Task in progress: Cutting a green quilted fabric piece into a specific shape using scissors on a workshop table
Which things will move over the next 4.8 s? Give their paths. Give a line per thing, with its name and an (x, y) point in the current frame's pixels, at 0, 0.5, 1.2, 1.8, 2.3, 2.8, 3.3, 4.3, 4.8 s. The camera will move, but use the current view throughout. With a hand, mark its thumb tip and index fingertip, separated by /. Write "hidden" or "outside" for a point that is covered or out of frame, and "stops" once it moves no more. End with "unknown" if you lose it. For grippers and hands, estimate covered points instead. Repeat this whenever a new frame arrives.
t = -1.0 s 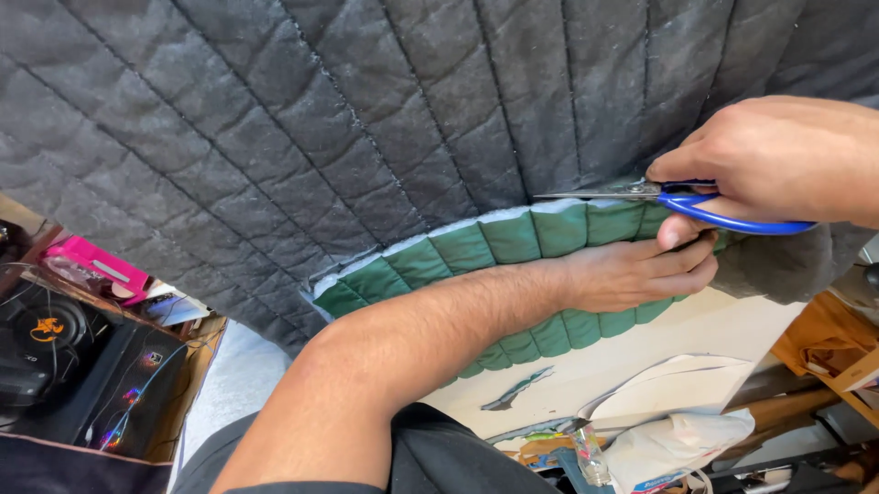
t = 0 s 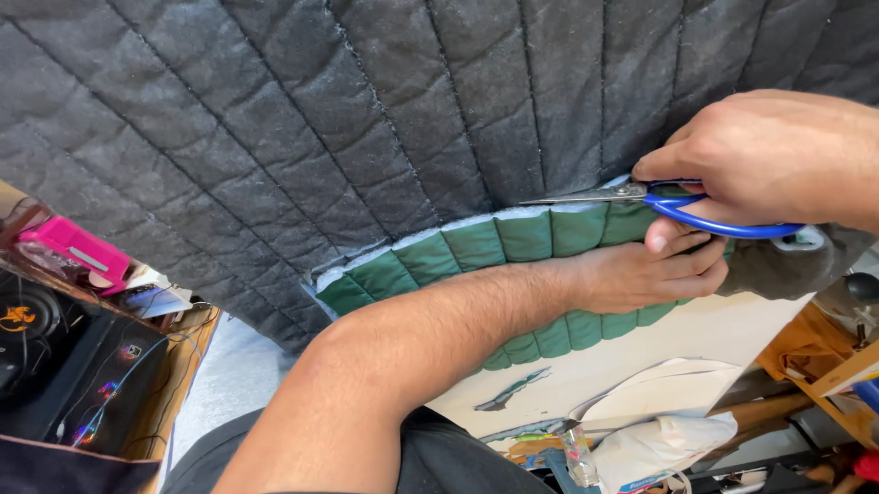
blue-handled scissors: (652, 196) (628, 201) (628, 206) (594, 209) (575, 215) (582, 213) (557, 221) (506, 225) (513, 225)
left hand: (662, 281)/(721, 262) (657, 274)/(722, 264) (663, 270)/(722, 267) (672, 259)/(725, 264) (671, 263)/(726, 260) (668, 264)/(724, 261) (666, 258)/(723, 264) (688, 277)/(726, 246) (707, 261)/(719, 214)
right hand: (657, 218)/(694, 185) (623, 234)/(674, 191) (612, 267)/(678, 199) (583, 274)/(640, 198) (556, 280)/(621, 209) (569, 275)/(633, 207) (559, 241)/(592, 212) (503, 256)/(538, 216) (520, 267)/(558, 221)

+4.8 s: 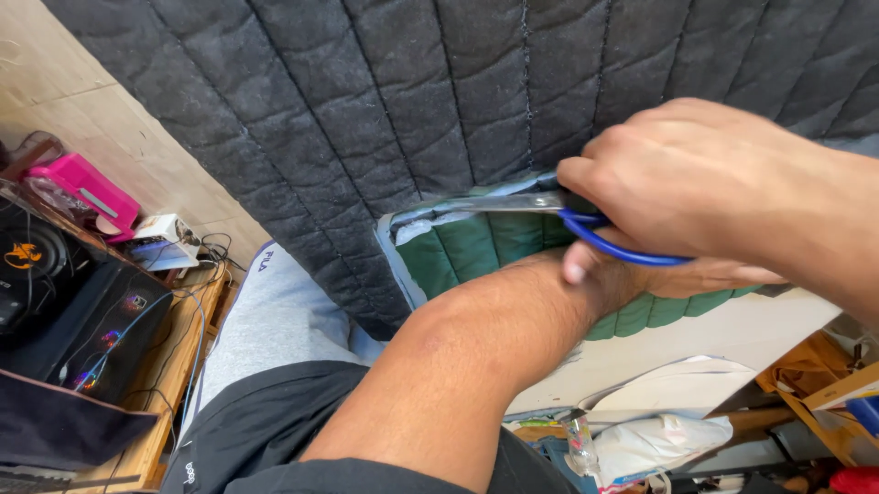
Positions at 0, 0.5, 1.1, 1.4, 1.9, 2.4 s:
blue-handled scissors: (566, 210) (848, 413) (598, 362) (615, 361) stops
green quilted fabric piece: (536, 247) (551, 231) (599, 275) (610, 280) (591, 285) (579, 336)
large dark gray quilted fabric: (481, 103) (481, 103) outside outside stops
left hand: (736, 265)/(751, 222) (710, 318)/(782, 286) (500, 225)/(531, 178) (492, 240)/(503, 230) (415, 257)/(404, 233) (417, 316)/(447, 312)
right hand: (587, 247)/(628, 206) outside (594, 379)/(631, 403) (565, 406)/(589, 409) (471, 370)/(483, 369) (424, 411)/(434, 407)

